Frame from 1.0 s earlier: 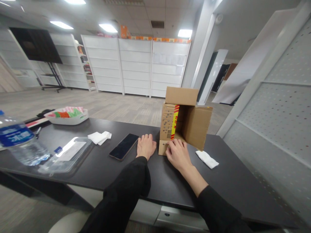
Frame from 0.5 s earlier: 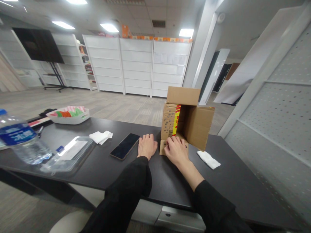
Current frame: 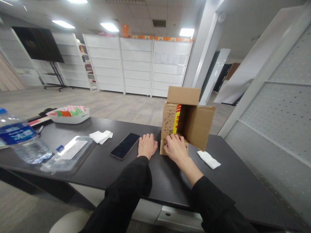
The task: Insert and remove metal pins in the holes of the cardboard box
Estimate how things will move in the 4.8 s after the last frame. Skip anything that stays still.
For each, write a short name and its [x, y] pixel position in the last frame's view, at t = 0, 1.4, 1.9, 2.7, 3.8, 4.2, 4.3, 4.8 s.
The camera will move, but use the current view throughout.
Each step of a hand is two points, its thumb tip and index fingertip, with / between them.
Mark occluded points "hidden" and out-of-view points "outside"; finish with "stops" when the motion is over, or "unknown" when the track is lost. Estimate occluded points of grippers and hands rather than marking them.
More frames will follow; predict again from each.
thin metal pin: hidden [167, 147] hidden hidden [166, 162] stops
right hand: [168, 144]/[168, 143] [171, 151]/[168, 151] [171, 172]/[166, 174] [169, 170]/[165, 171] [169, 162]/[167, 163] [172, 149]/[170, 148] [172, 148]/[170, 146] [172, 147]/[170, 145]

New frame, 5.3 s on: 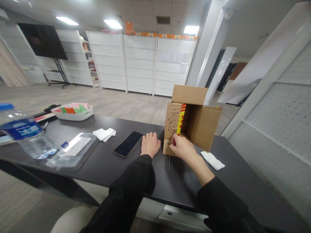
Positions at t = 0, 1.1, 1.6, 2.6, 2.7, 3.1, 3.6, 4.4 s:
right hand: [174, 145]/[173, 144] [179, 167]/[178, 169] [176, 170]/[176, 172] [175, 168]/[173, 170] [175, 168]/[172, 171] [175, 169]/[171, 170] [178, 152]/[175, 150] [177, 146]/[174, 144]

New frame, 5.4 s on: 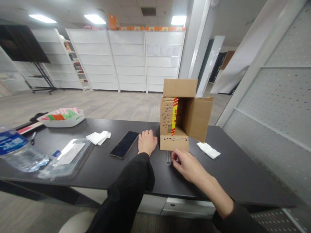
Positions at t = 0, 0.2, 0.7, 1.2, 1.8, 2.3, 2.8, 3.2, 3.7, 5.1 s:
thin metal pin: hidden hidden hidden hidden hidden hidden [169, 139] [171, 138] [174, 151] [172, 157]
right hand: [176, 161]/[174, 161] [175, 162]/[173, 162] [174, 162]/[171, 162] [174, 162]/[170, 162] [175, 143]/[172, 139] [174, 141]/[172, 139] [173, 140]/[172, 139] [175, 141]/[172, 139] [179, 158]/[177, 158] [177, 163]/[173, 164]

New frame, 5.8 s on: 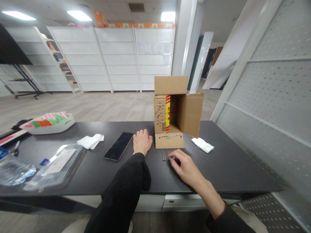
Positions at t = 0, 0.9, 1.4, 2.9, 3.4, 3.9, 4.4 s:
right hand: [172, 159]/[169, 160] [170, 141]/[167, 137] [171, 139]/[168, 137] [169, 137]/[169, 136] stops

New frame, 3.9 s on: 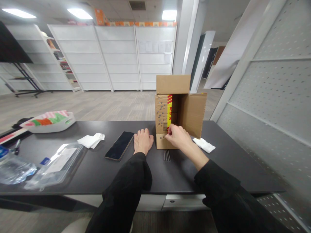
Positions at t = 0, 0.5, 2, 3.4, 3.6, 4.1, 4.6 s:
thin metal pin: [166, 136] [167, 136] [166, 136] [173, 146] [173, 150] [170, 155] [170, 155]
right hand: [170, 135]/[169, 134] [171, 136]/[170, 136] [170, 135]/[168, 134] [175, 145]/[177, 145] [176, 152]/[176, 151] [175, 160]/[173, 161] [175, 160]/[172, 161]

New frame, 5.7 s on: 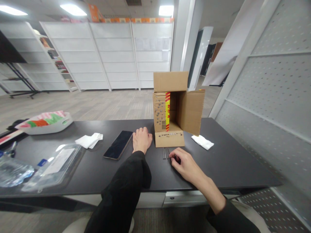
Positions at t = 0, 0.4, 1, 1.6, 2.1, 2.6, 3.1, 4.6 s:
thin metal pin: hidden hidden hidden [169, 134] [168, 134] [167, 135] [165, 135] [171, 153]
right hand: [173, 159]/[170, 160] [174, 158]/[171, 159] [177, 139]/[174, 136] [172, 136]/[170, 134] [171, 135]/[170, 134] [168, 135]/[169, 132] [168, 135]/[167, 133] [176, 159]/[174, 161]

